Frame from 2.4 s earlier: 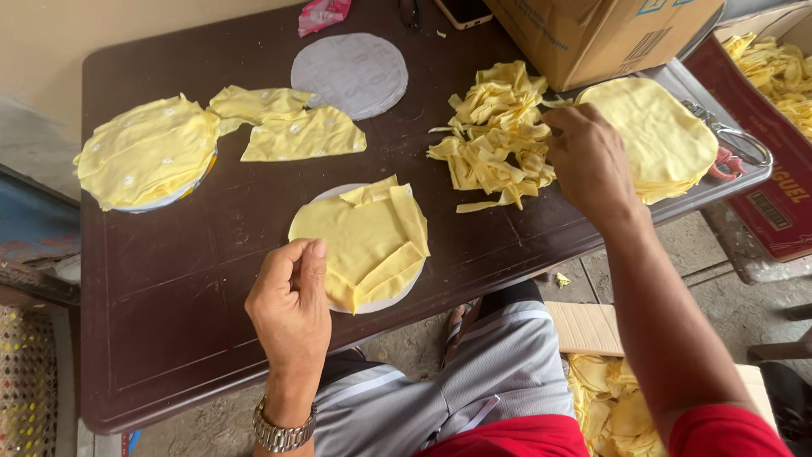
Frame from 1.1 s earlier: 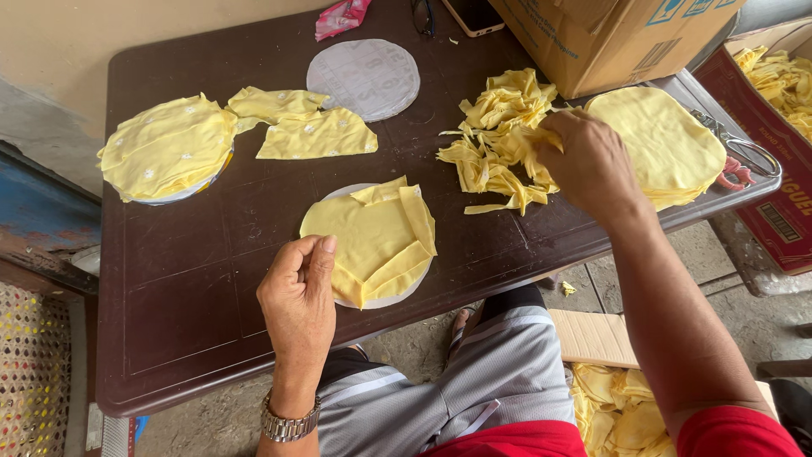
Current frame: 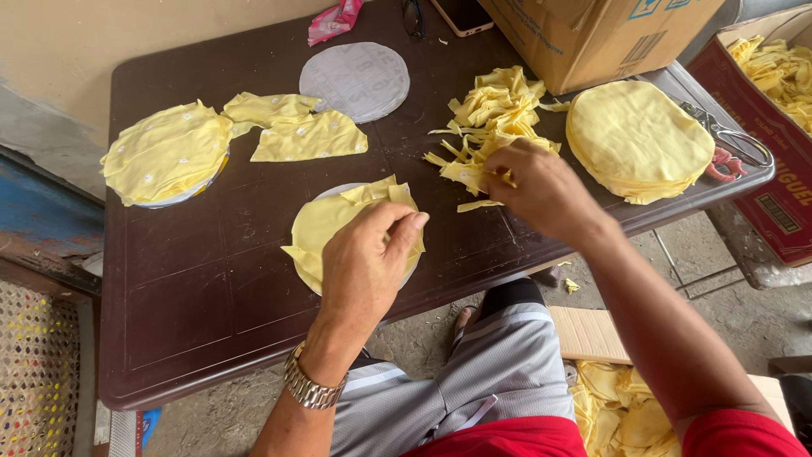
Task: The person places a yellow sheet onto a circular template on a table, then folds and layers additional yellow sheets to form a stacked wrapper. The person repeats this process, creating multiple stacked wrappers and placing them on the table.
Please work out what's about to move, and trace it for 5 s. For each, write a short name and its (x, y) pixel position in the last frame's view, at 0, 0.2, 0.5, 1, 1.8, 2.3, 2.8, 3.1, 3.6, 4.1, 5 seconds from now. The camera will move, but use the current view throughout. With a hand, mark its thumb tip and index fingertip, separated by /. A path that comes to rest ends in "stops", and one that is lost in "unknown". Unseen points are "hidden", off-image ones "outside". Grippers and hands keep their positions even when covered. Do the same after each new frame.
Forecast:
yellow fabric strip with white dots: hidden hidden (476, 193) (477, 192) (495, 197) (486, 199) (503, 201) (530, 185) (492, 189) (347, 172) (345, 200)
left hand: (424, 219)/(412, 216) (436, 217)/(421, 218) (473, 188)/(461, 190) (477, 196)/(473, 164) (484, 220)/(492, 178) (487, 215)/(474, 174) (479, 180)/(475, 166) (486, 174)/(480, 168) (489, 179)/(493, 183) (315, 186)/(309, 177) (329, 213)/(313, 206)
right hand: (487, 184)/(489, 171) (491, 186)/(492, 179) (490, 202)/(492, 193) (488, 207)/(488, 198) (512, 196)/(494, 195) (503, 210)/(492, 207) (534, 191)/(526, 197) (556, 174)/(547, 177) (515, 188)/(506, 169) (369, 174)/(372, 175) (469, 155)/(466, 149)

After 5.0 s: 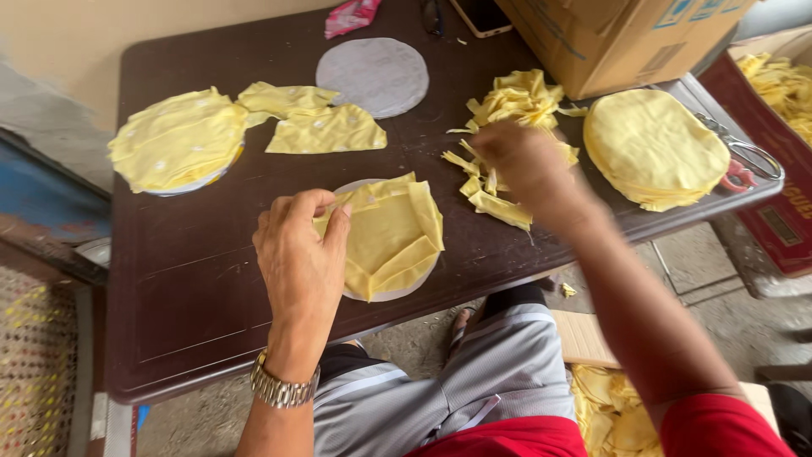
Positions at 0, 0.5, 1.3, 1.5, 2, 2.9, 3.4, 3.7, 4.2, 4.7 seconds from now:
yellow fabric strip: hidden (558, 123) (337, 254) (305, 250) (316, 246) stops
wide yellow fabric strip: hidden hidden hidden hidden hidden (532, 153) (453, 271) (362, 252) (367, 268) (366, 278)
left hand: (347, 209)/(331, 202) (432, 202)/(419, 199) (334, 268)/(329, 263) (307, 262)/(299, 263) (300, 252)/(296, 264) (431, 251)/(429, 244) (431, 269)/(434, 259) (334, 252)/(328, 253) (343, 264)/(317, 254) (417, 195)/(404, 191)
right hand: (487, 155)/(482, 149) (553, 133)/(554, 127) (354, 230)/(355, 227) (313, 223)/(314, 218) (368, 171)/(375, 165) (547, 162)/(550, 160) (455, 278)/(447, 275) (378, 263)/(380, 259) (381, 277)/(386, 267) (514, 212)/(515, 200)

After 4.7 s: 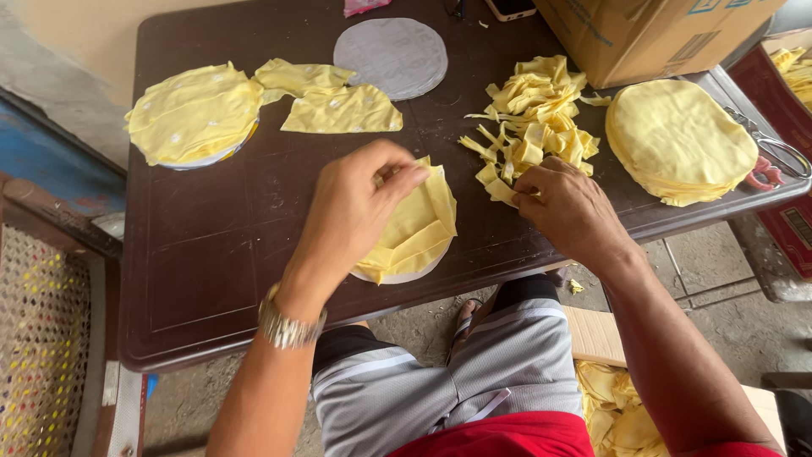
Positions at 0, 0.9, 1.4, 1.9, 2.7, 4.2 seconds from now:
folded yellow fabric strip: (504, 192) (406, 178) stops
small yellow fabric scrap: hidden hidden (497, 177) (413, 154) (409, 158) hidden
left hand: (422, 173)/(410, 170) (369, 127)/(362, 129) (392, 135)/(382, 137) (420, 153)/(425, 157) (405, 144)/(394, 145) (408, 151)/(397, 153)
right hand: (519, 199)/(521, 188) (446, 145)/(436, 134) (489, 180)/(489, 173) (425, 158)/(416, 155) (530, 156)/(520, 142) (514, 139)/(511, 134)

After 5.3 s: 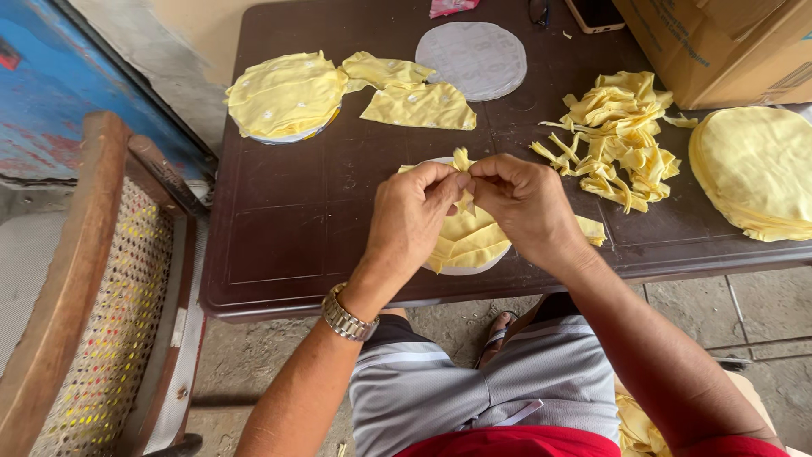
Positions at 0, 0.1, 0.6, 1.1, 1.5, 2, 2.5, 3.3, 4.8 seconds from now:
crumpled yellow fabric scrap: (463, 178) (459, 178) (457, 189) (451, 205) (451, 205) (451, 205) hidden hidden hidden
bunch of thin yellow fabric strips: hidden hidden (563, 155) (558, 157) (574, 132) (495, 145) (451, 204) stops
thin yellow fabric trimmings: hidden hidden hidden hidden hidden hidden hidden (545, 160) (463, 199)
left hand: (463, 178)/(460, 180) (460, 181)/(459, 184) (434, 199)/(424, 207) (428, 198)/(413, 198) (410, 197)/(402, 198) (371, 205)/(368, 205) stops
right hand: (470, 185)/(465, 181) (469, 189)/(464, 187) (490, 182)/(482, 179) (568, 168)/(579, 163) (588, 144)/(585, 139) (525, 134)/(519, 133) (485, 172)/(485, 175) (557, 146)/(556, 148) (527, 176)/(521, 174)

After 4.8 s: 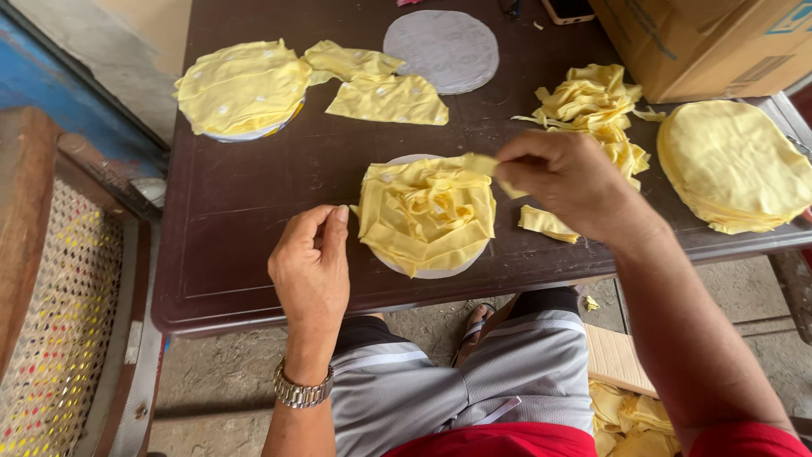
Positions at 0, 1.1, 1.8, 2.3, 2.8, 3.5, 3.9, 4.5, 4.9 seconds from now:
short yellow fabric strip: (492, 171) (457, 205) hidden hidden hidden hidden hidden hidden hidden
narrow yellow fabric scrap: hidden (506, 200) (438, 195) (421, 188) (405, 217) (442, 189) (442, 189) hidden hidden
small yellow fabric scrap: hidden hidden hidden hidden hidden hidden hidden (601, 130) (440, 183)
left hand: (343, 210)/(339, 211) (466, 238)/(459, 189) (433, 195)/(440, 192) (420, 189)/(424, 187) (394, 207)/(384, 204) (419, 198)/(407, 193) (419, 201)/(409, 196) (443, 200)/(434, 192) (437, 176)/(435, 180)
right hand: (502, 172)/(497, 170) (520, 210)/(518, 214) (454, 201)/(453, 190) (441, 199)/(438, 180) (427, 223)/(424, 217) (616, 156)/(614, 154) (626, 151)/(630, 152) (605, 138)/(599, 132) (447, 188)/(442, 185)

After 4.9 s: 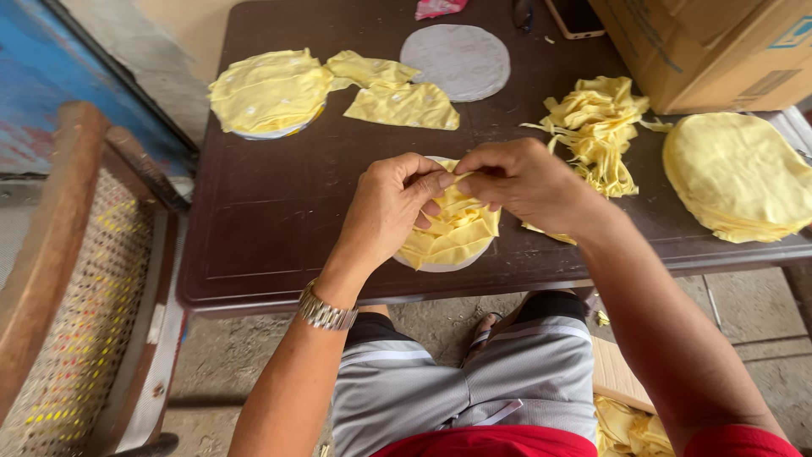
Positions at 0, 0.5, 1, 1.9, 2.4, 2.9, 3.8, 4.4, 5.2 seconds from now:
small yellow fabric scrap: (454, 182) (436, 204) (438, 210) hidden hidden hidden hidden hidden hidden
tangled bunch of yellow fabric scraps: hidden hidden (591, 183) (593, 185) (642, 124) (453, 145) (419, 187) stops
left hand: (452, 173)/(450, 178) (419, 178)/(420, 171) (406, 175)/(403, 174) (444, 183)/(435, 180) (447, 177)/(439, 173) (447, 185)/(442, 179) (405, 173)/(401, 163) (388, 198)/(388, 180) (423, 206)/(406, 155)
right hand: (461, 186)/(456, 184) (456, 211)/(458, 205) (453, 207)/(459, 207) (599, 200)/(593, 183) (661, 104)/(655, 91) (473, 130)/(465, 121) (440, 173)/(437, 166) (436, 179)/(430, 181) (474, 186)/(453, 166)

